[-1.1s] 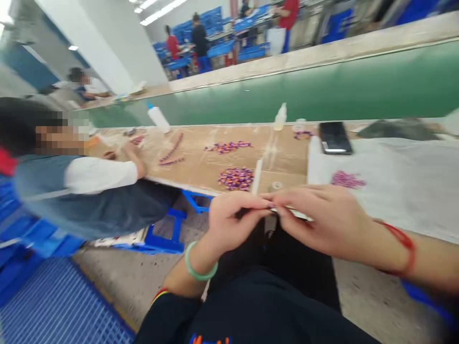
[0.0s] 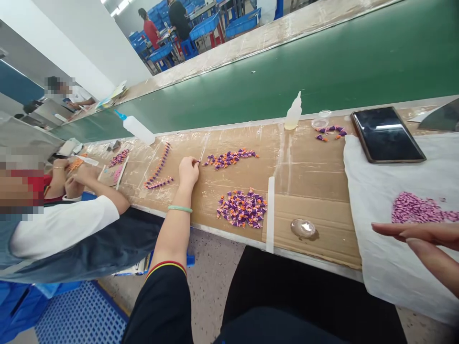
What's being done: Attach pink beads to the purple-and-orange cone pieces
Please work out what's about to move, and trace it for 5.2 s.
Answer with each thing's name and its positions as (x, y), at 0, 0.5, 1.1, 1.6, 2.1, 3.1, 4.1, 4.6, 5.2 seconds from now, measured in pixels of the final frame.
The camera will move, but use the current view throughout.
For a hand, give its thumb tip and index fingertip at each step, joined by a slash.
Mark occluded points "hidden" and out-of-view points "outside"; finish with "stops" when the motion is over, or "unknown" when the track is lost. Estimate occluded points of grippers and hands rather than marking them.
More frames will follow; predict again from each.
purple-and-orange cone piece: (199, 162) (208, 195) (287, 264) (305, 281) (437, 335) outside outside outside (314, 269)
small pink bead: hidden hidden hidden hidden (458, 338) outside outside outside hidden
left hand: (197, 163)/(198, 163) (222, 196)/(214, 194) (296, 266)/(289, 265) (310, 280)/(294, 282) outside/(437, 336) outside outside outside (334, 281)/(325, 284)

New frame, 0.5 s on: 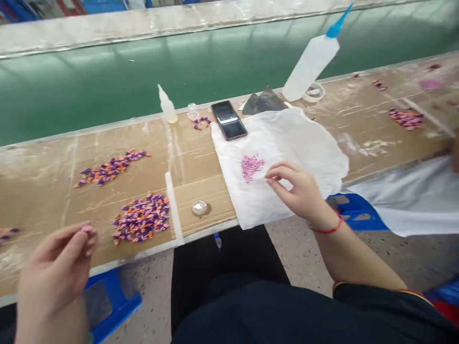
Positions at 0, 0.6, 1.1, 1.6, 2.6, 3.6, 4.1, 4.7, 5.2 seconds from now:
purple-and-orange cone piece: (87, 230) (187, 255) (198, 262) (246, 256) (244, 285) (246, 290) (235, 314) (192, 257) (179, 234)
small pink bead: hidden hidden hidden (251, 243) (246, 267) (251, 275) (253, 279) hidden hidden
left hand: (90, 227)/(83, 229) (185, 254)/(184, 255) (197, 258)/(197, 264) (253, 244)/(250, 246) (250, 261)/(240, 272) (254, 268)/(239, 273) (246, 286)/(250, 306) (203, 251)/(202, 256) (193, 232)/(192, 231)
right hand: (269, 179)/(265, 182) (253, 184)/(251, 189) (250, 184)/(250, 191) (251, 236)/(258, 245) (253, 260)/(251, 275) (257, 271)/(247, 282) (263, 277)/(268, 291) (231, 231)/(238, 241) (207, 202)/(212, 202)

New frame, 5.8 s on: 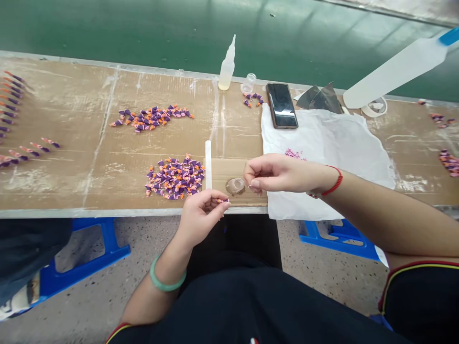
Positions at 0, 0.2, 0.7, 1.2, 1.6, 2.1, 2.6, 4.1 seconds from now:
purple-and-orange cone piece: (224, 201) (224, 201) (224, 202) (223, 201) (234, 211) (264, 255) (288, 273) hidden
small pink bead: (249, 186) (246, 183) (247, 187) (247, 191) (248, 195) (274, 252) hidden hidden
left hand: (230, 204)/(228, 203) (230, 204)/(228, 204) (228, 205)/(227, 204) (228, 205)/(227, 204) (244, 220)/(233, 211) (284, 282)/(255, 255) (314, 307)/(273, 269) (195, 187)/(195, 185)
right hand: (251, 186)/(258, 190) (251, 183)/(260, 185) (248, 181)/(258, 181) (247, 181)/(256, 182) (251, 193)/(259, 196) (280, 254)/(290, 263) (301, 270)/(309, 284) (306, 200)/(297, 205)

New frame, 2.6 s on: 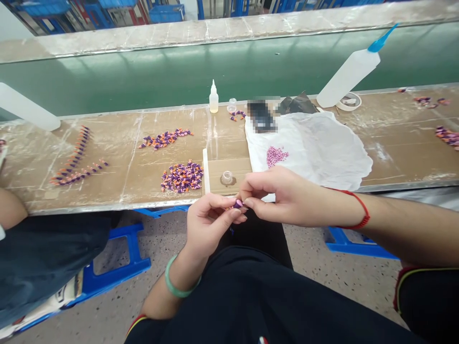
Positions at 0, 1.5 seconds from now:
left hand: (245, 210)/(233, 207) (194, 179)/(194, 178)
right hand: (247, 202)/(252, 210) (275, 177)/(272, 184)

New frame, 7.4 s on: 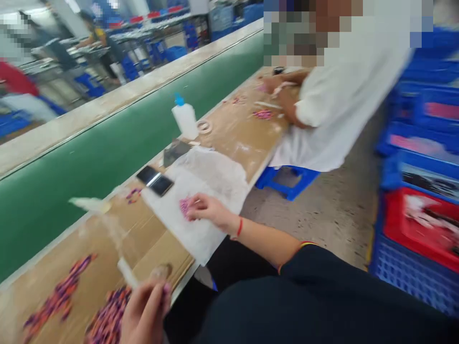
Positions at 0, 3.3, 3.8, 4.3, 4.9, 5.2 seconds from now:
purple-and-orange cone piece: (167, 288) hidden hidden hidden outside (151, 328)

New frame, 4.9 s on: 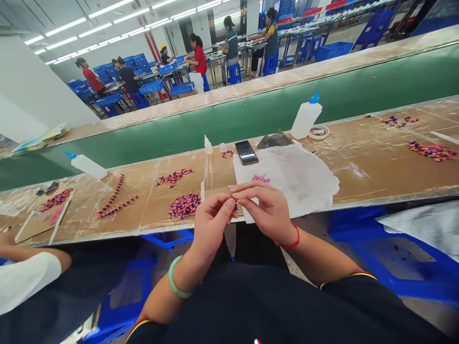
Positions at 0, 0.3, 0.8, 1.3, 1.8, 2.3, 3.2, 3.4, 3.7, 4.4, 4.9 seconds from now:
purple-and-orange cone piece: (235, 207) (235, 199) (230, 191) (232, 189) (235, 193) (237, 190) hidden hidden hidden (224, 198) (208, 212)
small pink bead: hidden hidden (233, 179) (235, 181) (237, 182) (239, 183) (248, 191) (248, 191) (247, 191) (236, 193) hidden
left hand: (236, 199)/(236, 205) (237, 189)/(235, 197) (230, 182)/(229, 189) (233, 181)/(234, 184) (236, 187)/(240, 185) (241, 180)/(239, 189) (244, 193)/(250, 194) (245, 195)/(252, 196) (242, 193)/(246, 194) (230, 198)/(229, 197) (212, 213)/(211, 215)
right hand: (237, 199)/(232, 202) (238, 190)/(230, 191) (238, 185)/(233, 183) (240, 182)/(230, 180) (240, 180)/(237, 182) (241, 181)/(240, 184) (249, 190)/(251, 195) (250, 192)/(253, 196) (249, 189)/(252, 195) (238, 191)/(240, 197) (225, 199)/(228, 203)

